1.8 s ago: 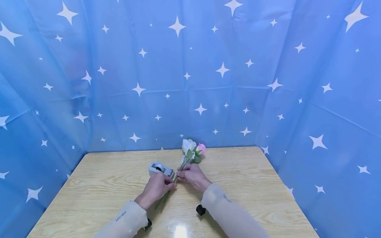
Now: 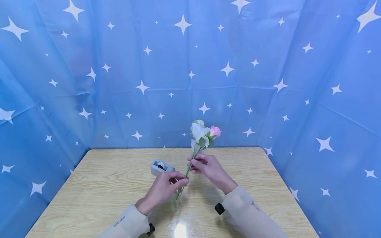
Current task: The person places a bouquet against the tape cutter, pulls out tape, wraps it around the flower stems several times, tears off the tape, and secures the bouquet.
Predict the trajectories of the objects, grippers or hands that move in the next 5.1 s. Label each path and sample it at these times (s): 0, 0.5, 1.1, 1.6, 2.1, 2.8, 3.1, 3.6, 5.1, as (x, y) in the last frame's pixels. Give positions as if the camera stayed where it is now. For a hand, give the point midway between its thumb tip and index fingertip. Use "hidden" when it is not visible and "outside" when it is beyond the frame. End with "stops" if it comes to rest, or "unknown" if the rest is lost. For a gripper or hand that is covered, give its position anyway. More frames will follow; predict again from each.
left hand: (192, 181) (195, 181) (197, 181) (196, 181) (197, 181) (199, 183) (199, 183) stops

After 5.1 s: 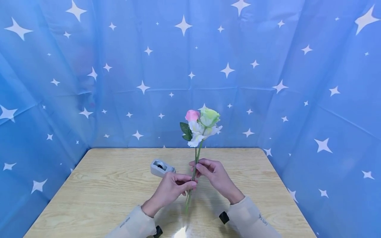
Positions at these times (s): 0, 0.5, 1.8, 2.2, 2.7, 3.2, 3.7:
bouquet of white, pink and green flowers: (198, 146) (202, 149) (201, 149) (206, 151) (215, 157) (225, 163) (230, 167)
left hand: (201, 184) (202, 186) (204, 187) (203, 191) (197, 188) (185, 181) (169, 174)
right hand: (197, 166) (198, 166) (199, 169) (204, 169) (217, 170) (229, 175) (236, 179)

